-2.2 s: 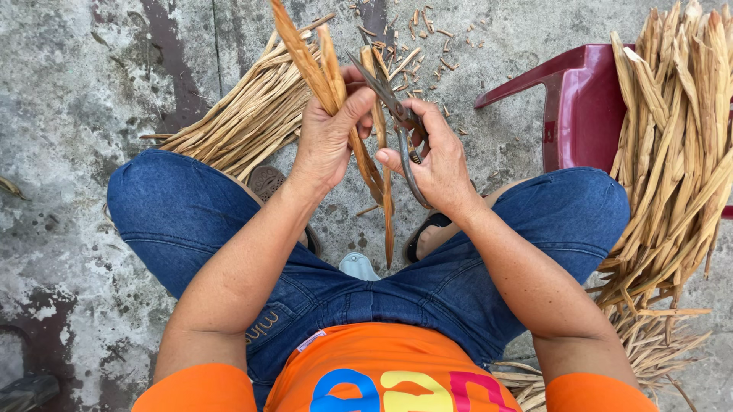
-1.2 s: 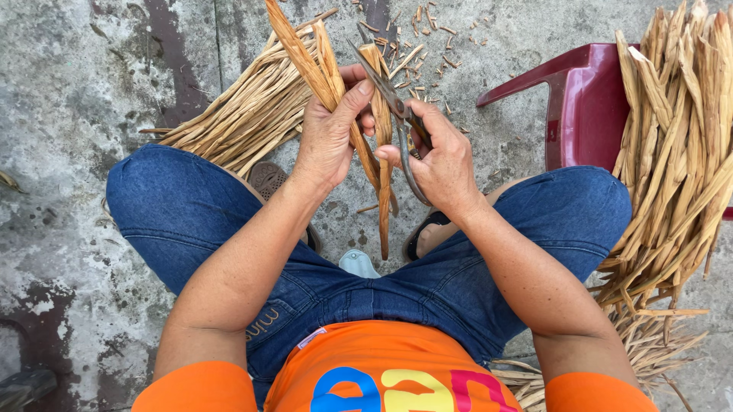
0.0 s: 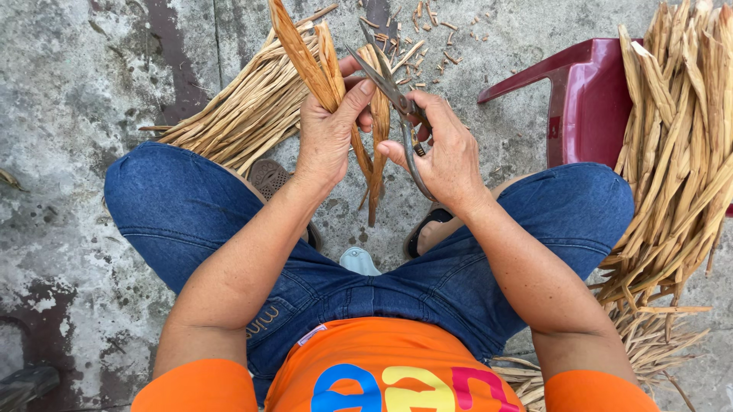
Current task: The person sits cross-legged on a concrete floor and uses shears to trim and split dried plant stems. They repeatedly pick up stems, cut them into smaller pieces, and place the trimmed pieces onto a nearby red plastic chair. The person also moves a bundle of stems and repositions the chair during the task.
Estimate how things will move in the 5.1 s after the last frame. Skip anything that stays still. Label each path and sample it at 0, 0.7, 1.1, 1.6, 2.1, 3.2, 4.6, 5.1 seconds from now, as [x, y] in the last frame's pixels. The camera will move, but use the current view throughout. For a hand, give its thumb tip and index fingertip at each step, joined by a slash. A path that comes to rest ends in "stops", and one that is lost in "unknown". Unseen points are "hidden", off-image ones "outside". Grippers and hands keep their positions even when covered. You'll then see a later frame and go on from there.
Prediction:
metal shears: [402, 108] [417, 102] [406, 107] [427, 92] [440, 87] [402, 98] [393, 98] [412, 90]
handful of dried tan stems: [353, 112] [350, 114] [352, 114] [364, 116] [367, 116] [353, 109] stops
left hand: [367, 86]/[365, 62] [365, 87]/[368, 66] [370, 90]/[375, 74] [383, 96]/[384, 79] [384, 95]/[396, 90] [357, 82]/[375, 77] [363, 87]/[375, 87] [367, 88]/[383, 91]
right hand: [378, 149]/[411, 95] [388, 136]/[412, 99] [379, 146]/[409, 98] [395, 123]/[409, 91] [401, 110]/[426, 75] [388, 139]/[408, 84] [375, 139]/[400, 88] [381, 127]/[416, 78]

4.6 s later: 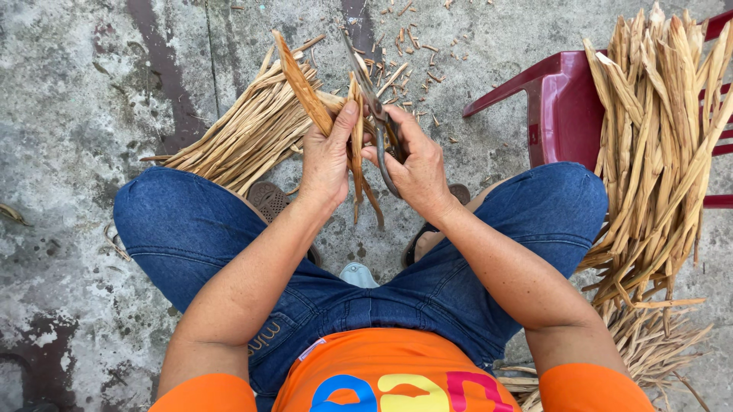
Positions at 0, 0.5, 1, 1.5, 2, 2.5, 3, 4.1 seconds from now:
metal shears: [378, 114] [395, 106] [390, 99] [420, 91] [394, 106] [406, 99] [384, 107] [379, 118]
handful of dried tan stems: [344, 130] [345, 130] [372, 148] [379, 146] [363, 147] [362, 148] [356, 141] [348, 141]
left hand: [350, 106]/[361, 106] [354, 107]/[369, 109] [389, 138]/[383, 118] [368, 116]/[387, 124] [375, 115]/[373, 102] [374, 117]/[370, 111] [352, 105]/[353, 98] [342, 97]/[345, 96]
right hand: [364, 153]/[384, 105] [368, 142]/[398, 96] [373, 132]/[395, 90] [394, 118]/[407, 80] [377, 137]/[388, 99] [383, 126]/[402, 83] [367, 146]/[394, 98] [367, 152]/[384, 111]

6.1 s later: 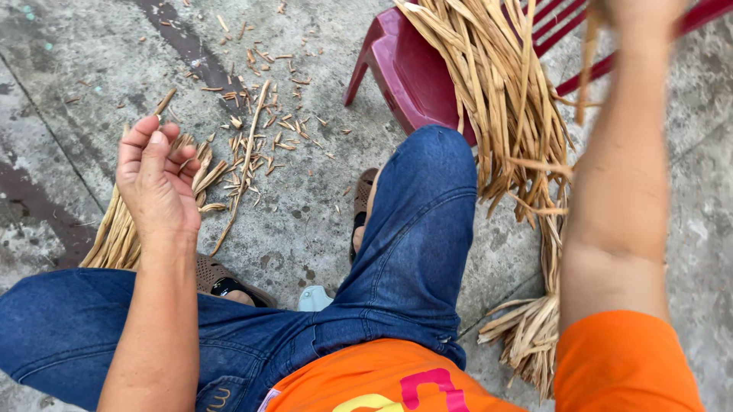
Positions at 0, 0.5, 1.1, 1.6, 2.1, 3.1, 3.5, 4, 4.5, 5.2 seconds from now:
metal shears: hidden hidden [349, 87] [302, 96] [277, 93] [252, 76] [259, 73] [264, 89] [274, 89] [265, 100]
handful of dried orange-brown stems: hidden hidden hidden hidden [129, 174] [218, 169] [232, 149] [234, 161] [219, 163] [226, 163]
left hand: [156, 134]/[151, 124] [77, 147]/[68, 142] [154, 187]/[145, 181] [158, 187]/[152, 181] [142, 178]/[128, 176] [235, 160]/[249, 156] [248, 146]/[257, 138] [259, 151]/[250, 138] [238, 149]/[242, 142] [247, 149]/[250, 141]

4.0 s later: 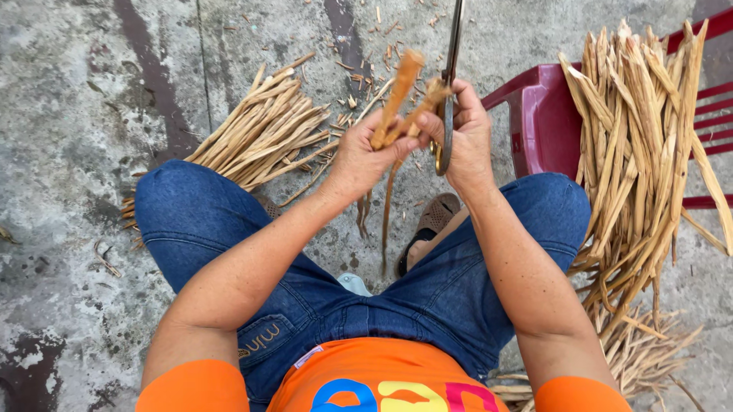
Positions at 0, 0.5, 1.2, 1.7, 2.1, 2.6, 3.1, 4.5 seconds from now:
metal shears: [448, 92] [460, 95] [447, 101] [420, 118] [404, 131] [403, 132] [400, 135] [404, 139]
handful of dried orange-brown stems: [387, 140] [375, 136] [382, 138] [351, 122] [357, 122] [361, 126] [358, 127] [355, 124]
left hand: [415, 141]/[408, 126] [398, 131]/[403, 126] [407, 134]/[409, 129] [373, 105]/[373, 95] [377, 107]/[375, 101] [383, 113]/[378, 107] [381, 114]/[378, 109] [374, 110]/[375, 105]
right hand: [420, 112]/[436, 82] [429, 113]/[447, 81] [414, 123]/[431, 89] [393, 149]/[413, 107] [378, 164]/[405, 121] [377, 163]/[399, 126] [379, 164]/[394, 131] [378, 168]/[406, 127]

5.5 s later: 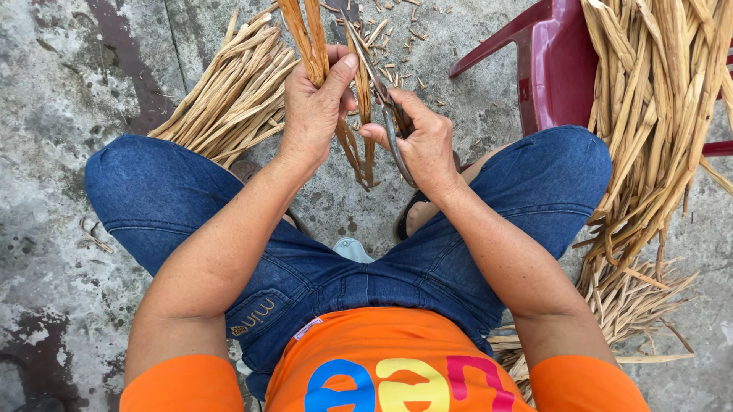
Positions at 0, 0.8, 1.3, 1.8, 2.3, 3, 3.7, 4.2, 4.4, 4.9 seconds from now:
metal shears: [385, 101] [400, 82] [432, 69] [443, 60] [443, 59] [408, 84] [412, 80] [410, 82] stops
handful of dried orange-brown stems: [334, 82] [350, 92] [360, 100] [382, 123] [364, 102] [355, 110] [335, 89] [330, 84] [327, 82] [324, 80]
left hand: [351, 61]/[353, 58] [366, 73]/[369, 67] [379, 87]/[386, 86] [406, 112]/[409, 119] [381, 78]/[386, 97] [390, 85]/[384, 79] [365, 58]/[363, 57] [354, 54]/[352, 48] stops
right hand: [361, 132]/[386, 90] [377, 117]/[382, 87] [397, 97]/[414, 60] [406, 83]/[421, 58] [408, 80]/[420, 54] [378, 109]/[389, 72] [384, 98]/[393, 68] [382, 102]/[391, 71] stops

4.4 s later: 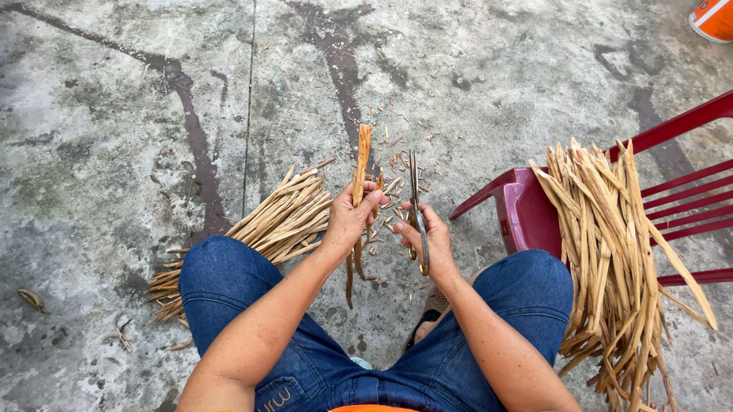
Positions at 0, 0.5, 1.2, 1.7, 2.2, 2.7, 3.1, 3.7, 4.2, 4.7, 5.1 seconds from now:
metal shears: [416, 213] [415, 215] [414, 216] [414, 215] [406, 215] [406, 214] [405, 217] [407, 217] [417, 210] [427, 207] [440, 199]
handful of dried orange-brown stems: [359, 211] [357, 209] [359, 207] [359, 205] [363, 208] [369, 211] [368, 211] [370, 213] [369, 212] [370, 213] [379, 221]
left hand: [378, 193]/[377, 189] [379, 194]/[376, 191] [380, 197]/[376, 191] [381, 197]/[377, 191] [384, 199]/[383, 193] [392, 206]/[389, 203] [390, 206]/[388, 203] [394, 209]/[390, 206] [391, 204]/[388, 202] [391, 205]/[393, 204] [400, 215]/[406, 215]
right hand: [396, 225]/[403, 206] [395, 226]/[402, 208] [397, 225]/[404, 206] [393, 234]/[408, 203] [387, 238]/[406, 204] [386, 236]/[407, 205] [386, 238]/[403, 207] [389, 236]/[403, 211] [399, 230]/[406, 206] [408, 223]/[415, 202] [416, 215]/[429, 191]

